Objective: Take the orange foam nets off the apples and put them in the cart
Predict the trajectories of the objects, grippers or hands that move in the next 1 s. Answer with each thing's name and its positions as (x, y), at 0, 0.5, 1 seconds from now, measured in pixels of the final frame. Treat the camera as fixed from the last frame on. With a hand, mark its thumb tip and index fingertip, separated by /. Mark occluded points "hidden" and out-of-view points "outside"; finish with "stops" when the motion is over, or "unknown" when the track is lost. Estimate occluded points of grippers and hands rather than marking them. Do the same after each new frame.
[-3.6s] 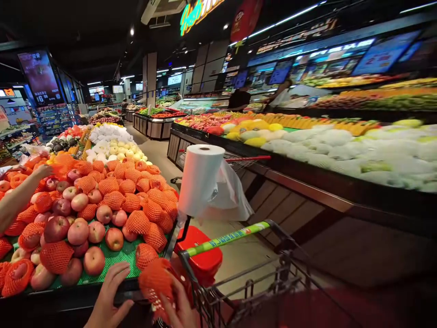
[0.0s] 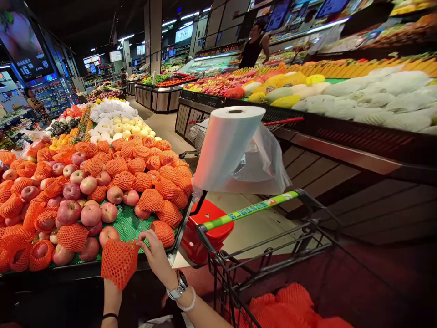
orange foam net: (119, 262) (135, 254) (136, 253)
right hand: (134, 239)/(138, 245) (142, 246)/(136, 235) (142, 256)/(138, 234)

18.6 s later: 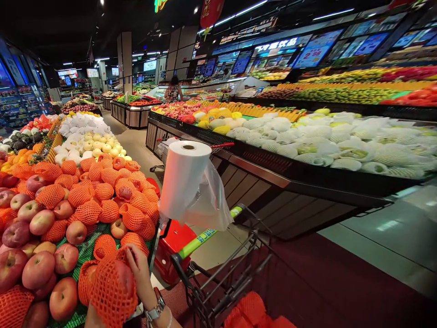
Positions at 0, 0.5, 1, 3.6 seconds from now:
orange foam net: (113, 292) (109, 271) (113, 259) (132, 250)
red apple: (119, 281) (113, 264) (113, 257) hidden
right hand: (124, 246)/(120, 254) (116, 289)/(115, 248) (128, 242)/(117, 241) (145, 255)/(143, 249)

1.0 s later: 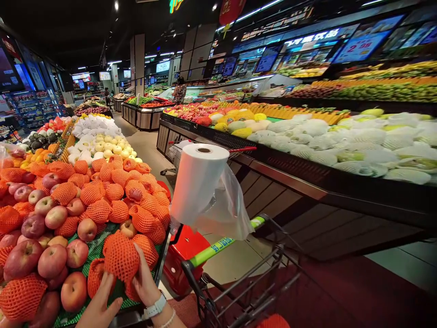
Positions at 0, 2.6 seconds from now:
orange foam net: (122, 259) (142, 252)
left hand: (117, 296)/(118, 280) (127, 280)/(127, 252)
right hand: (138, 243)/(127, 241) (156, 258)/(153, 252)

